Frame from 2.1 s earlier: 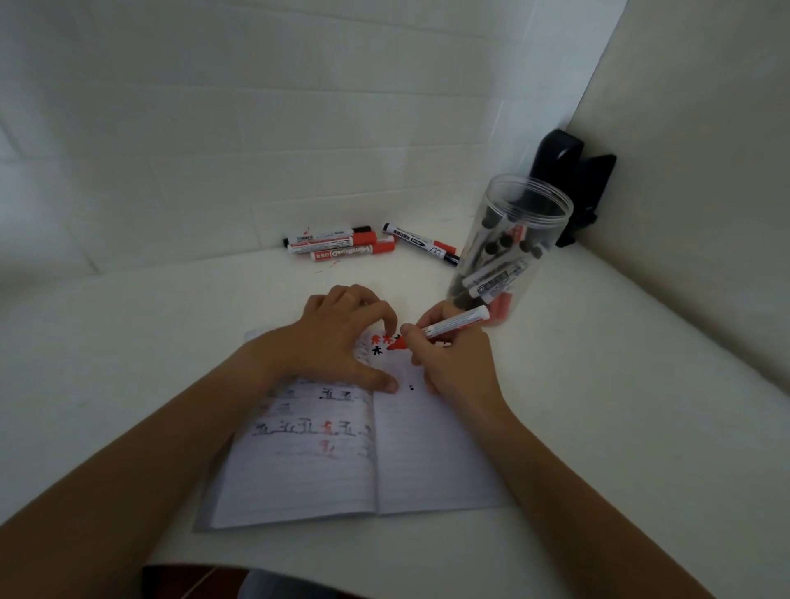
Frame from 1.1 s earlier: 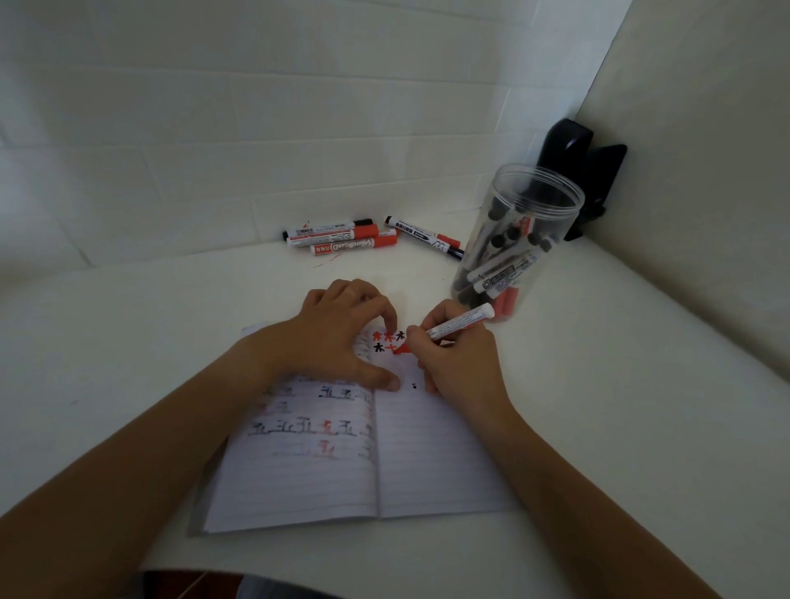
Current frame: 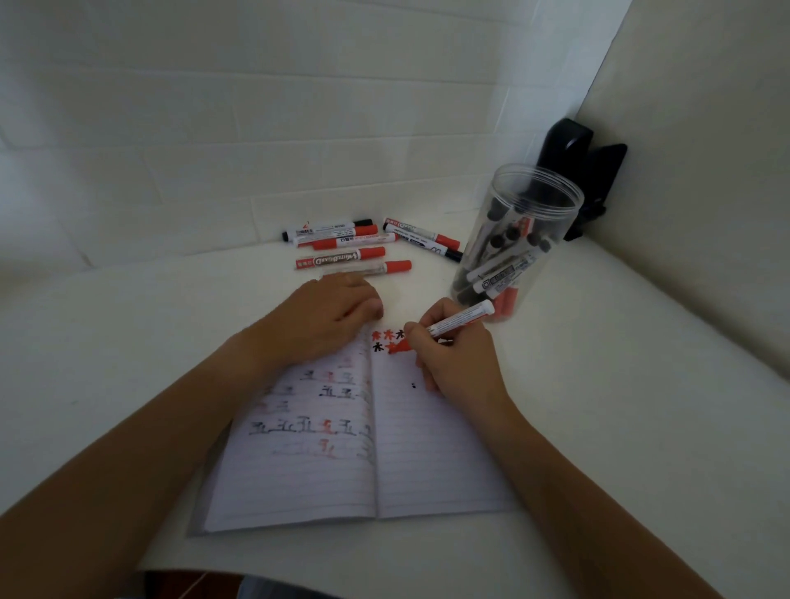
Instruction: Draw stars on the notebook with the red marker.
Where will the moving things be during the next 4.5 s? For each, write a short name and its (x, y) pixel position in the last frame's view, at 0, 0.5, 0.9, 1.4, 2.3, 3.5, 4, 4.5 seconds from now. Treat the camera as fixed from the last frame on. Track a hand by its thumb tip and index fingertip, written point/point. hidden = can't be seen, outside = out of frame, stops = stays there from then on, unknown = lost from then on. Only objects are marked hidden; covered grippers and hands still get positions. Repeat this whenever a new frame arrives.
red marker: (444, 326) (449, 319) (445, 316) (411, 304) (407, 323) (411, 315) (433, 326) (454, 360)
left hand: (381, 306)/(383, 315) (362, 303)/(382, 285) (392, 307)/(407, 272) (389, 303)/(401, 288) (402, 329)/(406, 311) (408, 315)/(402, 318) (381, 325)/(392, 287) (370, 320)/(383, 309)
right hand: (412, 323)/(423, 337) (432, 301)/(430, 313) (433, 298)/(427, 308) (448, 292)/(443, 301) (416, 313)/(417, 328) (418, 310)/(418, 318) (405, 319)/(413, 326) (393, 343)/(428, 366)

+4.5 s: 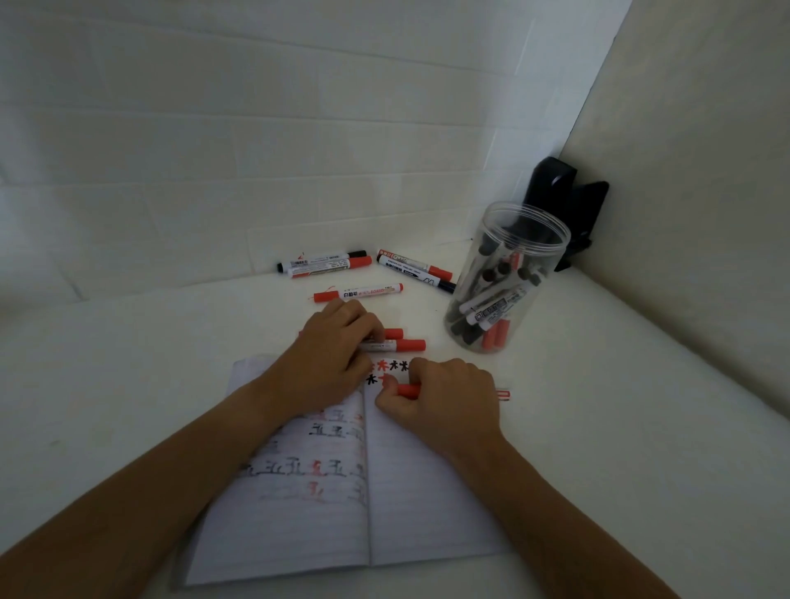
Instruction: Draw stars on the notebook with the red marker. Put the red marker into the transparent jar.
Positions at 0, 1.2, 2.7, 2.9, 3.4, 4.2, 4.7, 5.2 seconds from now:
red marker: (449, 393) (442, 309) hidden hidden hidden hidden hidden hidden
red marker: (385, 346) (385, 346) (378, 343) (371, 340) (413, 353) (401, 359) (402, 361) (426, 341)
left hand: (365, 353)/(378, 340) (365, 349)/(379, 334) (366, 336)/(371, 329) (377, 340)/(379, 329) (372, 357)/(393, 322) (384, 347)/(389, 344) (374, 349)/(385, 356) (369, 340)/(376, 328)
right hand: (388, 375)/(423, 399) (449, 317)/(453, 312) (412, 318)/(411, 314) (385, 362)/(381, 334) (400, 352)/(398, 341) (385, 363)/(393, 351) (380, 365)/(391, 357) (421, 335)/(409, 320)

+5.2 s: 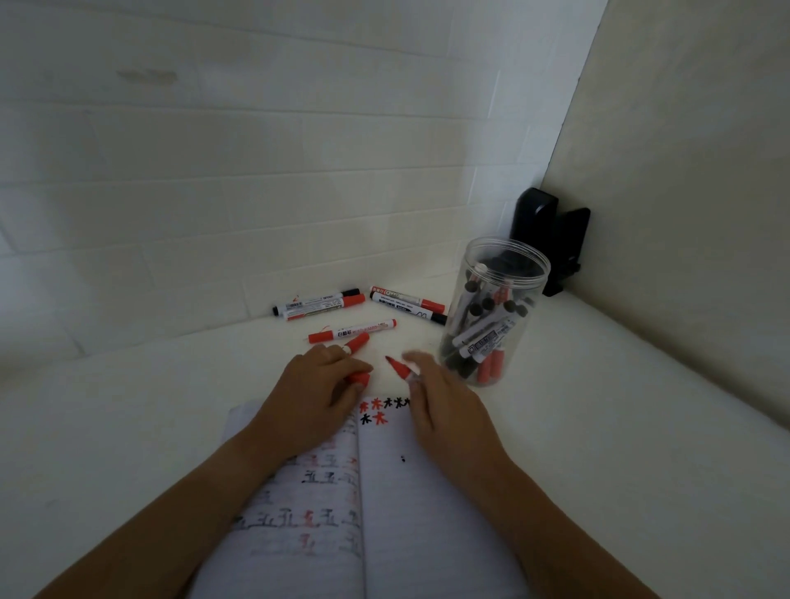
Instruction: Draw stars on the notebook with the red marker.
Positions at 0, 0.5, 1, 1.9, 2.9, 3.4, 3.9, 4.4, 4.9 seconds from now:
red marker: (415, 379) (415, 367) (444, 381) (441, 386) (440, 387) (440, 387) (440, 381) (415, 378) (401, 401)
left hand: (362, 380)/(370, 366) (375, 401)/(378, 360) (387, 432)/(388, 370) (387, 439)/(386, 366) (386, 438)/(385, 365) (368, 390)/(378, 374) (369, 382)/(385, 369) (375, 381)/(385, 371) (395, 409)/(389, 379)
right hand: (411, 372)/(400, 357) (403, 370)/(406, 366) (411, 380)/(415, 391) (413, 387)/(417, 399) (413, 390)/(418, 402) (412, 393)/(415, 405) (423, 367)/(409, 376) (432, 355)/(426, 369) (387, 399)/(386, 404)

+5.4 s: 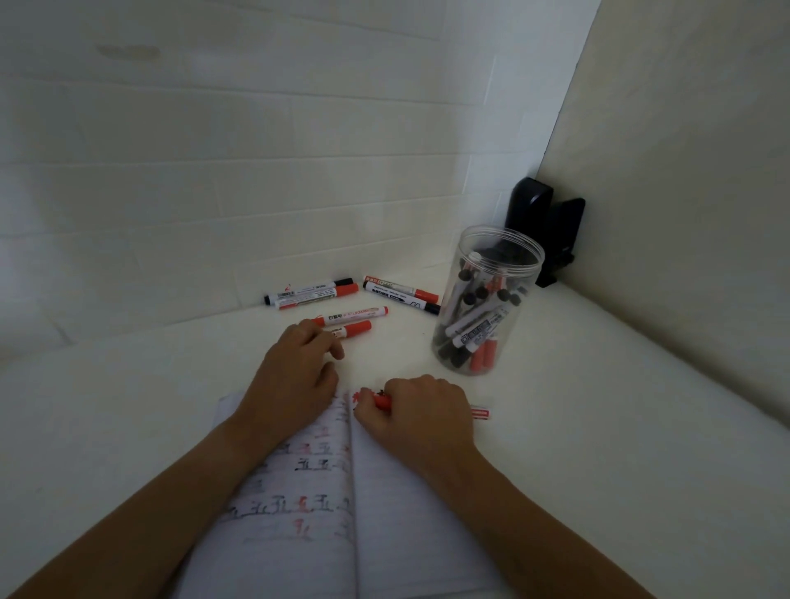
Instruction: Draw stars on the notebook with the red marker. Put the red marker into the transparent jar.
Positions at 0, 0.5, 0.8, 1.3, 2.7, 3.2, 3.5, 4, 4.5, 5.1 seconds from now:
red marker: (431, 406) (417, 394) (427, 303) (520, 228) hidden hidden hidden hidden hidden hidden
red marker: (333, 333) (332, 335) (330, 338) (342, 350) (377, 394) (401, 366) (395, 382) (397, 388) (437, 346) (452, 372)
left hand: (325, 364)/(335, 358) (332, 362)/(338, 362) (333, 360)/(339, 363) (327, 365)/(344, 354) (331, 354)/(362, 349) (364, 369)/(369, 365) (369, 374)/(368, 381) (356, 379)/(360, 388) (354, 371)/(365, 355) (381, 421)/(384, 360)
right hand: (365, 387)/(401, 418) (361, 378)/(384, 391) (404, 297)/(408, 293) (521, 208)/(530, 203) (379, 391)/(384, 380) (415, 357)/(415, 354) (371, 389)/(380, 382) (372, 393)/(378, 382) (440, 354)/(417, 330) (433, 359)/(414, 367)

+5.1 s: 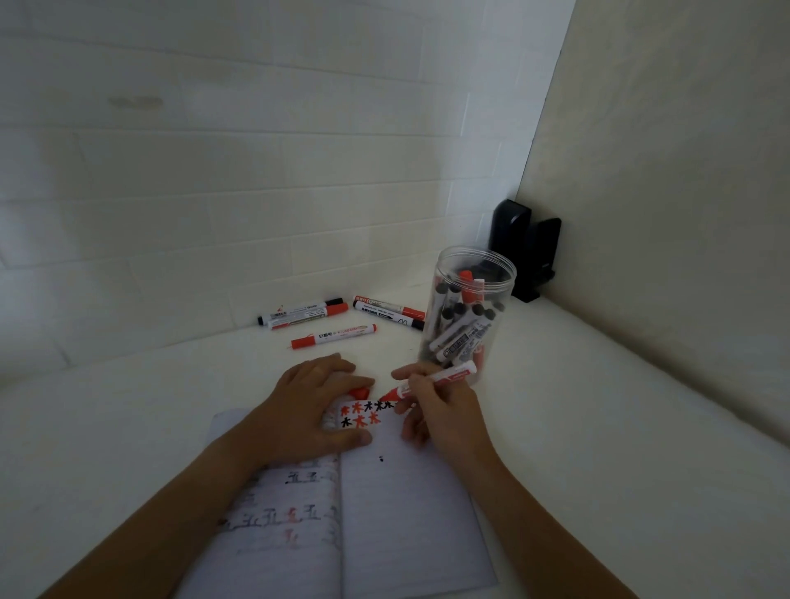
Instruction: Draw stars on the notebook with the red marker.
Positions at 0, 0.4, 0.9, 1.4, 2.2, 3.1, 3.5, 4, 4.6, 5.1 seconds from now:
red marker: (430, 383) (430, 386) (426, 389) (428, 389) (432, 387) (410, 395) (379, 392) (376, 395) (418, 421) (438, 338)
slim red marker: (333, 336) (333, 336) (333, 336) (333, 336) (333, 336) (333, 336) (333, 336) (333, 336) (333, 367) (354, 380)
left hand: (367, 433)/(370, 375) (368, 434)/(371, 375) (368, 435)/(370, 375) (368, 433)/(370, 373) (367, 432)/(370, 375) (336, 380)/(350, 374) (341, 384)/(355, 377) (353, 381)/(356, 368) (329, 382)/(313, 344) (334, 368)/(342, 377)
right hand: (416, 373)/(398, 380) (401, 389)/(410, 399) (396, 395)/(406, 404) (398, 394)/(410, 403) (404, 392)/(413, 401) (386, 383)/(387, 386) (399, 372)/(374, 374) (362, 404)/(356, 395) (348, 408)/(395, 430) (400, 314)/(417, 367)

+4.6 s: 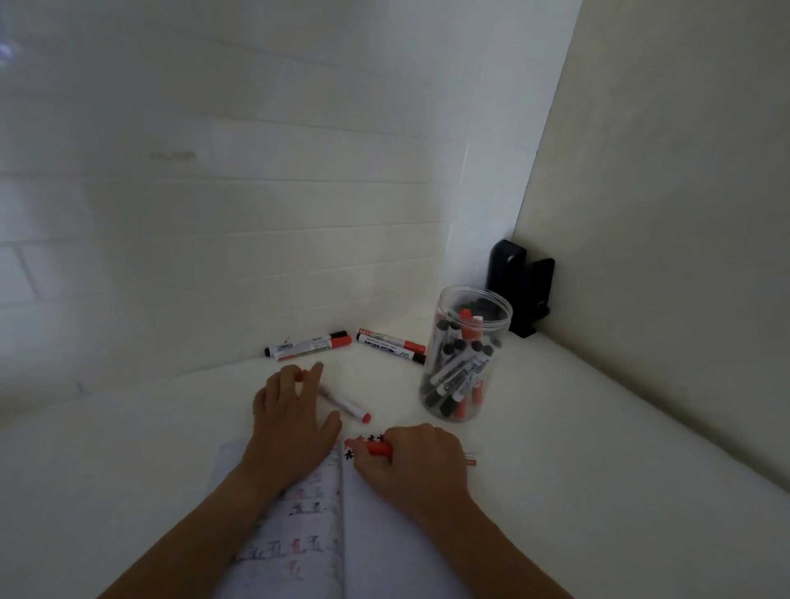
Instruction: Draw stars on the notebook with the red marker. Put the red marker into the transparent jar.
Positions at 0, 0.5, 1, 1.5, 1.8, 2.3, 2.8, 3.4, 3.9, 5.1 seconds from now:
red marker: (420, 455) (440, 374) (498, 263) (474, 312) hidden hidden hidden hidden hidden hidden
slim red marker: (337, 399) (358, 412) (367, 408) (366, 410) (368, 405) (365, 419) (374, 431) (428, 400) (444, 421) (443, 421)
left hand: (333, 414)/(318, 376) (339, 400)/(346, 409) (346, 408)/(363, 406) (339, 410)/(358, 407) (342, 410)/(363, 401) (355, 413)/(354, 406) (357, 413)/(350, 430) (342, 415)/(342, 415) (360, 437)/(368, 426) (369, 460)/(369, 428)
right hand: (353, 440)/(397, 463) (404, 351)/(420, 401) (501, 223)/(491, 237) (469, 285)/(474, 296) (472, 304)/(480, 300) (371, 423)/(374, 418) (358, 436)/(367, 431) (424, 396)/(409, 388) (418, 394)/(405, 415) (412, 430)/(424, 444)

